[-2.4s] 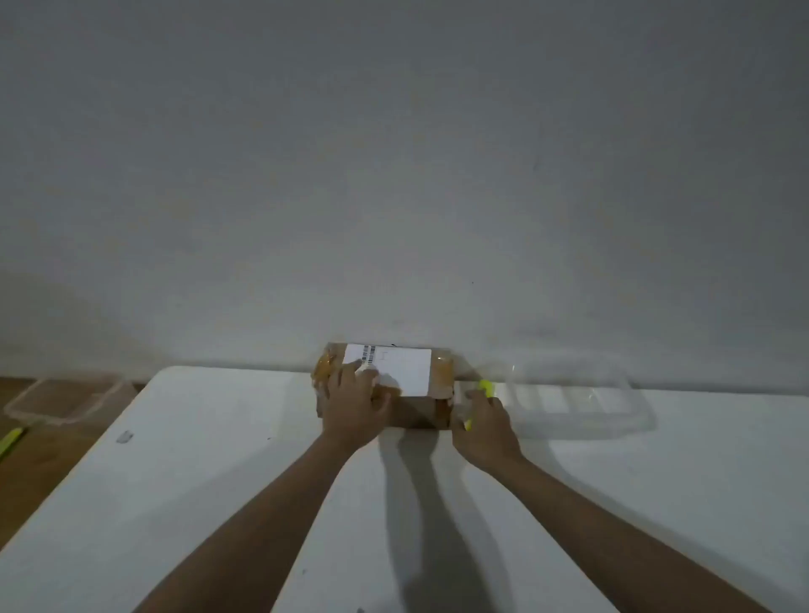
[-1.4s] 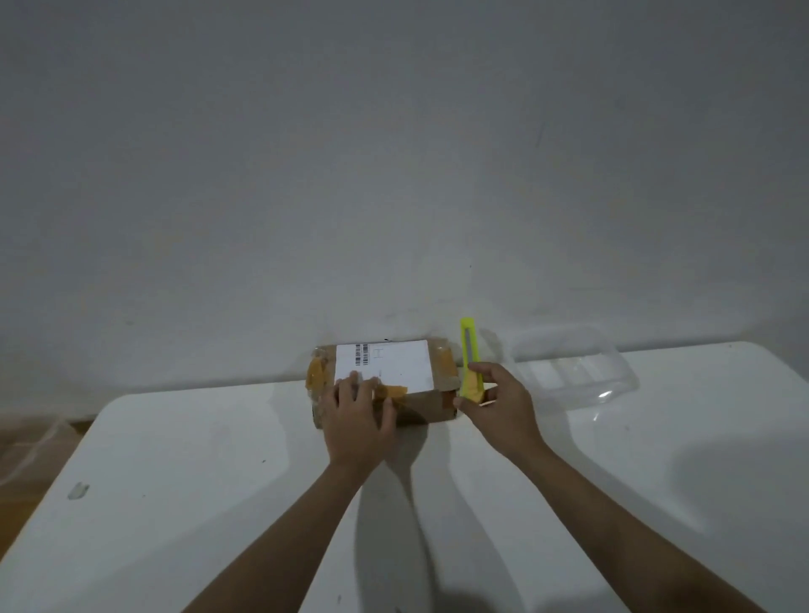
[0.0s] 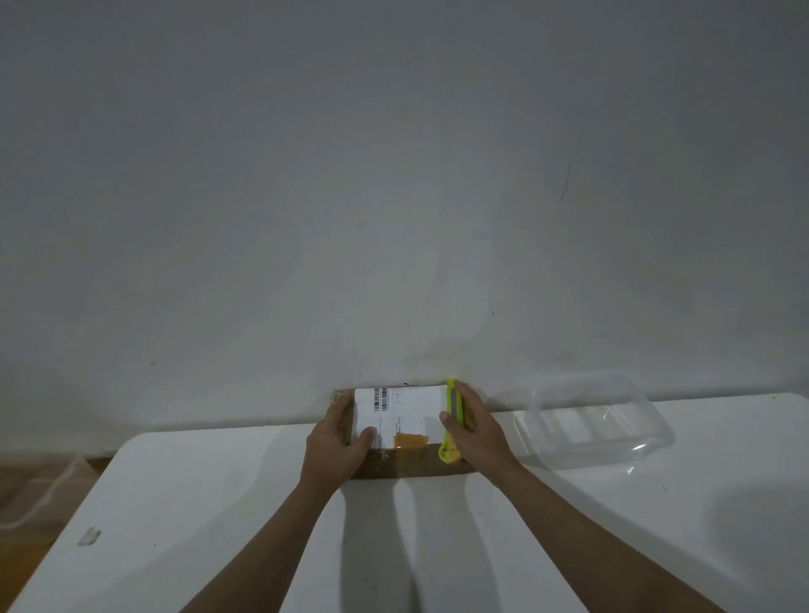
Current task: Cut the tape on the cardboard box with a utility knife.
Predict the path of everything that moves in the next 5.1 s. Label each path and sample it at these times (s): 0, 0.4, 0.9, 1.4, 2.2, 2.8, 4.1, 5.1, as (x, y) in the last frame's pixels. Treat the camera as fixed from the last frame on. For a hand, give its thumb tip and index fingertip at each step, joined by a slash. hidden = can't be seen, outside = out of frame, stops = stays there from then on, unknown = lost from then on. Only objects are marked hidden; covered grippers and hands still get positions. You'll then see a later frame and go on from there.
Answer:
brown cardboard box with white label: (404, 430) (412, 446) (464, 544) (478, 565) stops
yellow-green utility knife: (451, 420) (471, 433) (534, 526) (575, 549) (628, 564) (631, 573) (627, 580) outside
left hand: (370, 431)/(351, 393) (376, 445)/(351, 400) (424, 542)/(390, 484) (436, 562)/(390, 503) (538, 564)/(500, 488) (535, 561)/(499, 491) (537, 562)/(509, 494) (537, 560)/(507, 491)
right hand: (442, 412)/(455, 381) (451, 429)/(473, 386) (510, 533)/(529, 468) (549, 562)/(571, 556) (627, 582)/(614, 553) (639, 591)/(620, 543) (637, 575)/(616, 543) outside/(633, 586)

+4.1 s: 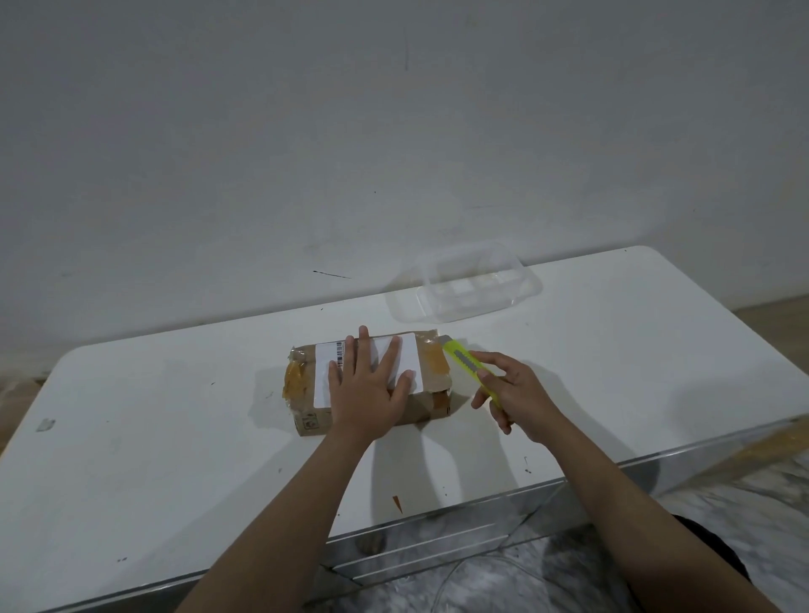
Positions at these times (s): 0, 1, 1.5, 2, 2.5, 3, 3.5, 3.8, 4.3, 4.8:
brown cardboard box with white label: (367, 382) (369, 381) (369, 379) (374, 400) stops
yellow-green utility knife: (473, 372) (484, 388) (487, 407) (443, 351) (421, 351) (430, 379) (433, 382) (435, 384) (443, 395) (446, 434)
left hand: (407, 370)/(393, 334) (407, 368)/(392, 332) (408, 365)/(394, 332) (379, 380)/(365, 346) (383, 402)/(348, 357) (379, 407)/(364, 359) stops
right hand: (478, 366)/(467, 351) (490, 387)/(475, 374) (487, 403)/(478, 408) (442, 348)/(433, 352) (422, 346)/(415, 354) (440, 381)/(433, 370) (442, 383)/(434, 375) (442, 387)/(437, 380) (445, 403)/(440, 397) (447, 435)/(440, 430)

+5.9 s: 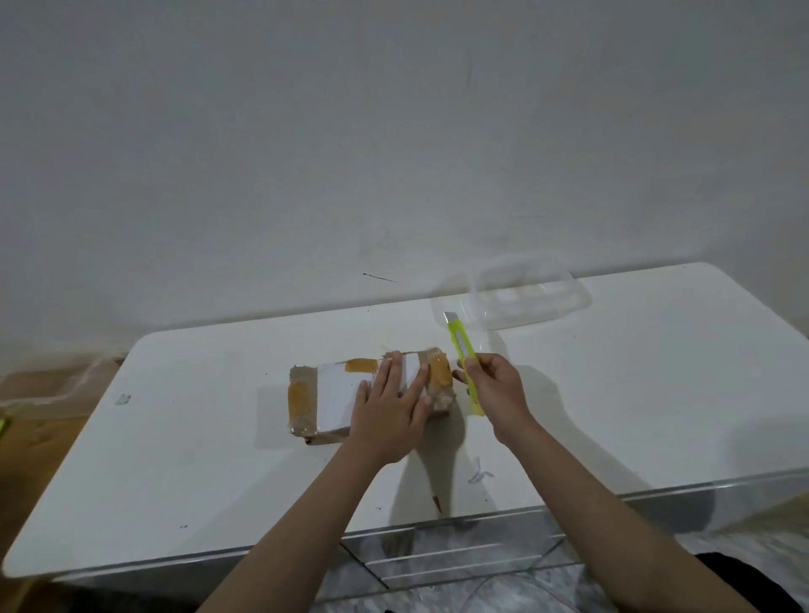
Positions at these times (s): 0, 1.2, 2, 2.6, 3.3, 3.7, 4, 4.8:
brown cardboard box with white label: (369, 394) (370, 395) (369, 395) (369, 394) (365, 391) (357, 380) (354, 382) (359, 375)
yellow-green utility knife: (466, 363) (486, 382) (485, 399) (507, 392) (493, 391) (480, 381) (466, 360) (449, 316)
left hand: (429, 394)/(423, 360) (435, 393)/(422, 358) (435, 395)/(422, 358) (432, 390)/(422, 357) (426, 393)/(421, 357) (410, 398)/(416, 363) stops
right hand: (468, 360)/(465, 362) (491, 384)/(490, 382) (491, 405)/(487, 401) (513, 397)/(509, 394) (499, 386)/(486, 390) (483, 376)/(487, 367) (469, 352)/(473, 352) (449, 335)/(454, 319)

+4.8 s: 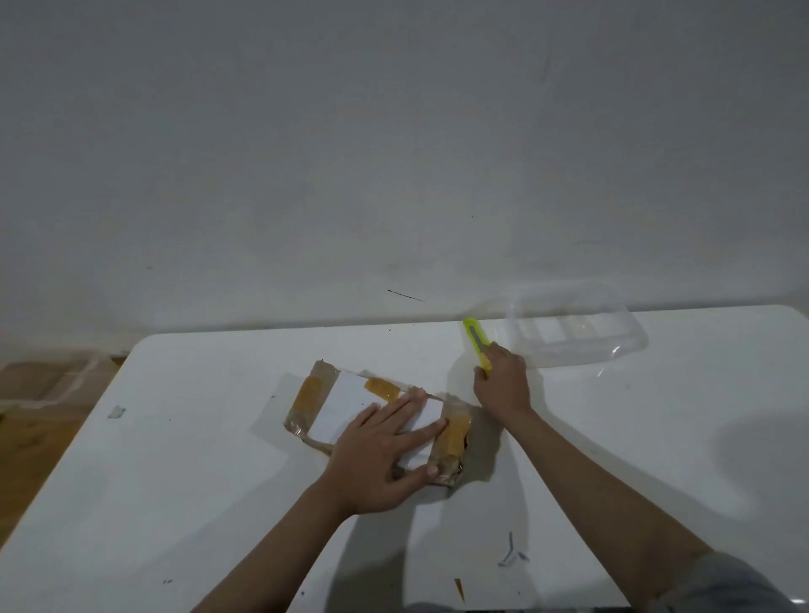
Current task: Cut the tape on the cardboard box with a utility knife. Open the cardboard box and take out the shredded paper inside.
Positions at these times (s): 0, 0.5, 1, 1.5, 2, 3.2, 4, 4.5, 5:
brown cardboard box with white label: (378, 423) (376, 424) (389, 421) (391, 431) (411, 416) (413, 445) (408, 453) (407, 453) (411, 446)
left hand: (438, 461)/(444, 413) (436, 470)/(383, 390) (375, 454)/(390, 390) (356, 451)/(390, 411) (359, 436)/(374, 417) (366, 412)/(329, 379) (331, 422)/(328, 398) (336, 433)/(329, 415) (327, 442)/(331, 417)
right hand: (481, 371)/(487, 351) (457, 410)/(447, 396) (424, 487)/(423, 473) (418, 393)/(413, 365) (461, 450)/(465, 410) (470, 403)/(513, 394) (480, 420)/(505, 401) (484, 425)/(504, 408) (475, 455)/(499, 426)

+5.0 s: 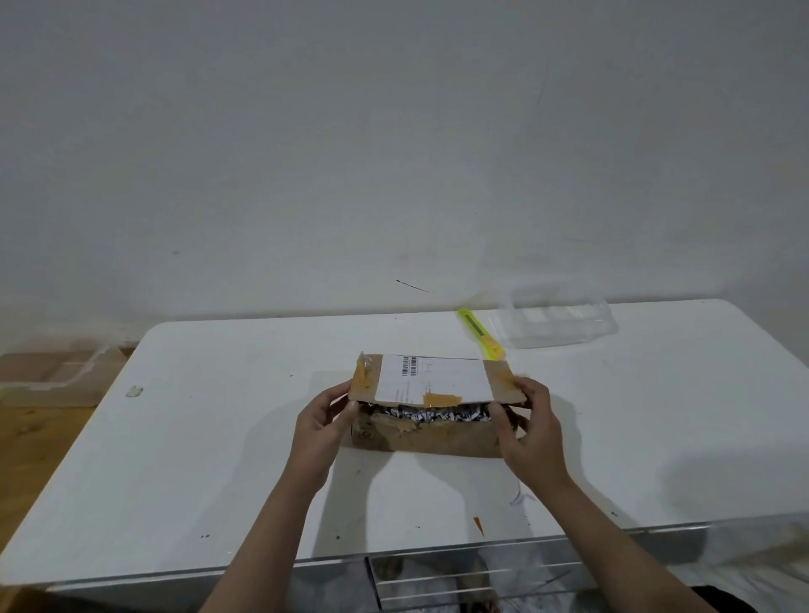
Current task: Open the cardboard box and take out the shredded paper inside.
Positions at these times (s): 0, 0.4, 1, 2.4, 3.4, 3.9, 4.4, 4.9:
brown cardboard box with white label: (431, 404) (437, 404) (433, 406) (431, 424) (431, 409) (428, 398) stops
left hand: (355, 404)/(357, 384) (361, 395)/(366, 385) (358, 392)/(357, 381) (382, 363)/(387, 375) (399, 375)/(403, 360) (411, 380)/(401, 374) (410, 370)/(406, 388) (400, 349)/(393, 371)
right hand: (490, 405)/(509, 381) (501, 399)/(518, 385) (487, 385)/(522, 370) (461, 364)/(458, 372) (484, 368)/(479, 352) (433, 400)/(455, 377) (434, 413)/(452, 380) (440, 412)/(447, 368)

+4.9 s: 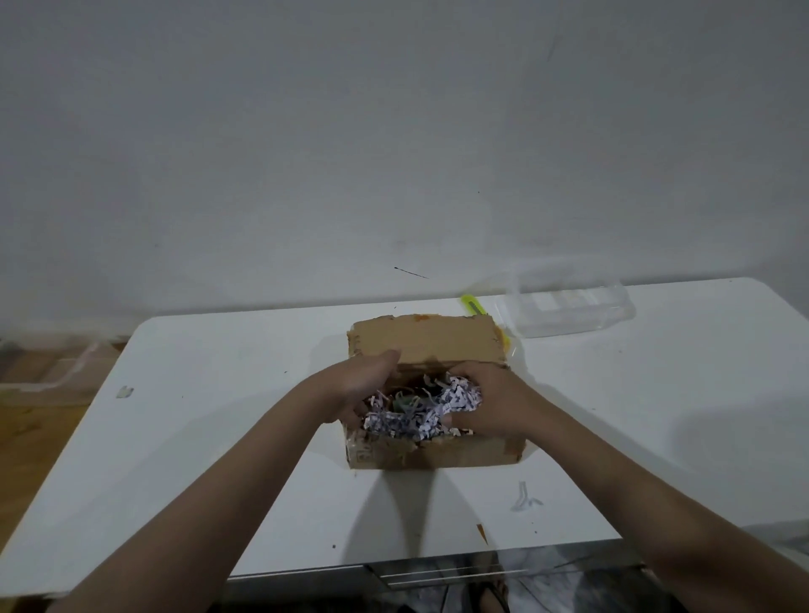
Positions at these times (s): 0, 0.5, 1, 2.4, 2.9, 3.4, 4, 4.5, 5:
bunch of shredded paper: (420, 409) (419, 401) (419, 402) (440, 402) (431, 406) (425, 407) (424, 410) (425, 411) (410, 377)
left hand: (396, 347)/(390, 369) (416, 349)/(399, 374) (411, 333)/(402, 375) (408, 438)/(420, 390) (409, 432)/(418, 389) (403, 433)/(418, 391) (402, 433)/(414, 390) (402, 434)/(425, 385) (392, 394)/(407, 347)
right hand: (439, 415)/(448, 365) (425, 409)/(452, 375) (431, 416)/(456, 370) (430, 391)/(433, 374) (434, 395)/(426, 373) (422, 410)/(416, 384) (423, 414)/(415, 386) (426, 411)/(421, 385) (417, 377)/(409, 346)

